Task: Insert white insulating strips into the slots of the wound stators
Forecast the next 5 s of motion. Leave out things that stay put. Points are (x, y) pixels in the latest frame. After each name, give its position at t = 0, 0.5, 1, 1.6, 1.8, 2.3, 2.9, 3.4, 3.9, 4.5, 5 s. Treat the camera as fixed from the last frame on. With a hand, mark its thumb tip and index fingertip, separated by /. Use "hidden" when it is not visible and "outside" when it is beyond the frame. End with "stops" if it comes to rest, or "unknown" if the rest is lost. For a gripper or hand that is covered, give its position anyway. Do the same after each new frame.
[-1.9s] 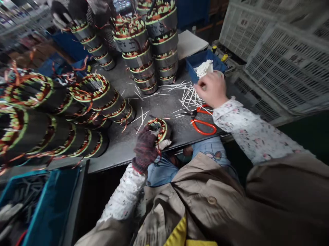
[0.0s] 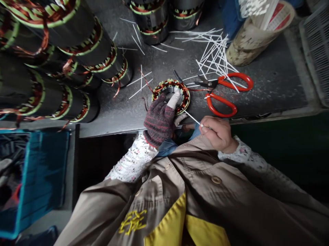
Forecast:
copper-wound stator ring: (171, 98) (171, 98) (171, 98) (178, 98) (179, 98) (183, 96) (179, 98) (175, 97) stops
white insulating strip: (193, 119) (188, 112) (191, 113) (200, 100) (202, 95) (209, 85) (196, 71) stops
white insulating strip: hidden hidden hidden hidden hidden hidden hidden (200, 110) (192, 101) (190, 108) (186, 110)
left hand: (186, 113)/(179, 93) (185, 109)/(187, 106) (183, 111)/(187, 106) (194, 114)/(189, 89) (184, 116)/(193, 99) (180, 112)/(174, 112) (185, 117)/(183, 114) (188, 114)/(184, 90) (188, 115)/(177, 85) (185, 109)/(185, 90) (185, 110)/(189, 105)
right hand: (200, 126)/(203, 135) (191, 111)/(190, 119) (194, 115)/(200, 126) (219, 70)/(210, 94) (188, 106)/(187, 105) (183, 115)/(185, 115) (261, 12)/(264, 16) (207, 134)/(205, 137) (204, 112)/(198, 120) (189, 107)/(189, 114) (188, 108)/(192, 115)

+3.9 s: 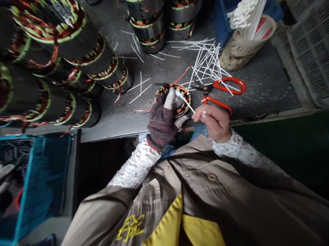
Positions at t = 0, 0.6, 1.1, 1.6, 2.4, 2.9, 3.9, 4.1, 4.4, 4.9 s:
copper-wound stator ring: (173, 101) (173, 101) (172, 100) (171, 98) (179, 98) (181, 97) (173, 101) stops
white insulating strip: (188, 105) (187, 111) (183, 113) (197, 111) (213, 84) (221, 83) (206, 72) stops
white insulating strip: hidden hidden hidden hidden hidden hidden (264, 22) (238, 56) (196, 121) (189, 112)
left hand: (186, 118)/(174, 90) (182, 112)/(182, 94) (183, 113)/(186, 108) (180, 113)/(181, 108) (175, 114)/(180, 108) (184, 118)/(187, 114) (185, 115)/(181, 113) (186, 117)/(180, 113) (185, 116)/(181, 101) (180, 115)/(177, 91)
right hand: (200, 114)/(195, 122) (186, 110)/(187, 117) (186, 111)/(190, 117) (202, 123)/(198, 133) (194, 114)/(185, 110) (235, 61)/(233, 63) (260, 16)/(262, 21) (235, 90)/(226, 86) (210, 133)/(207, 140) (189, 114)/(188, 121)

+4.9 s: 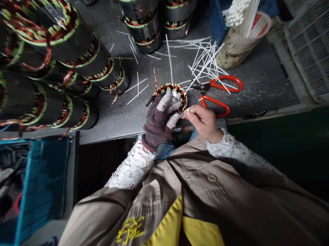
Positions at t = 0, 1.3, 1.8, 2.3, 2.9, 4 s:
red-handled scissors: (213, 92) (213, 92) (213, 92) (217, 93) (214, 108) (202, 118)
white insulating strip: (186, 111) (185, 118) (197, 104) (208, 88) stops
left hand: (178, 114)/(174, 91) (181, 118)/(177, 115) (184, 120)/(179, 112) (182, 122)/(171, 115) (179, 122)/(169, 115) (180, 122)/(173, 110)
right hand: (187, 113)/(186, 121) (202, 122)/(204, 136) (186, 107)/(192, 108) (217, 94)/(208, 80) (204, 106)/(201, 95) (198, 114)/(194, 107)

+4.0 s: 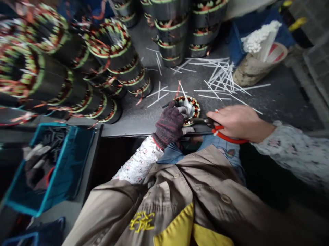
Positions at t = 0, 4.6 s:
copper-wound stator ring: (186, 110) outside
red-handled scissors: (217, 128) (227, 101)
left hand: (195, 129)/(190, 117) outside

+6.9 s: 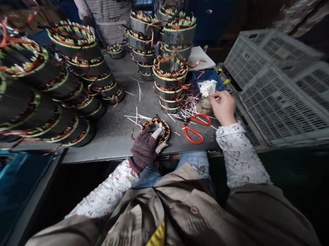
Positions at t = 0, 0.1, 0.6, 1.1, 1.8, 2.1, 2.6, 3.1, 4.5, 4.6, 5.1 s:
white insulating strip: (213, 95) (211, 96) (187, 131) (173, 141) (167, 141) (166, 140) (164, 141) (170, 142) (179, 115) stops
white insulating strip: hidden hidden hidden hidden hidden hidden hidden hidden (212, 92) (211, 92) (194, 114)
left hand: (164, 143)/(163, 129) (165, 143)/(163, 127) (166, 143)/(161, 126) (167, 142)/(161, 126) (163, 140)/(166, 135) (163, 140)/(166, 136) (163, 141)/(167, 137) (165, 141)/(159, 125) (167, 147)/(166, 142) (167, 146)/(166, 142) (169, 146)/(167, 136)
right hand: (210, 99)/(208, 99) (209, 99)/(207, 99) (194, 152)/(189, 155) (186, 152)/(182, 157) (168, 141)/(167, 146) (168, 139)/(170, 146) (163, 141)/(169, 147) (180, 144)/(183, 152) (209, 96)/(208, 98) (208, 98)/(209, 97) (194, 137)/(192, 138)

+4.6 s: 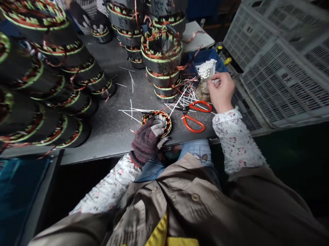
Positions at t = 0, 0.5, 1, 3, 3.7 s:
copper-wound stator ring: (157, 125) (158, 125) (156, 125) (165, 124) (164, 124)
white insulating strip: (211, 75) (194, 100) (170, 134) (192, 117) (194, 115)
left hand: (167, 139)/(165, 134) (169, 138)/(166, 127) (170, 136)/(163, 119) (164, 131)/(161, 131) (166, 138)/(168, 132)
right hand: (208, 82)/(208, 81) (195, 126)/(193, 127) (178, 142)/(179, 147) (174, 138)/(166, 136) (211, 82)/(210, 82)

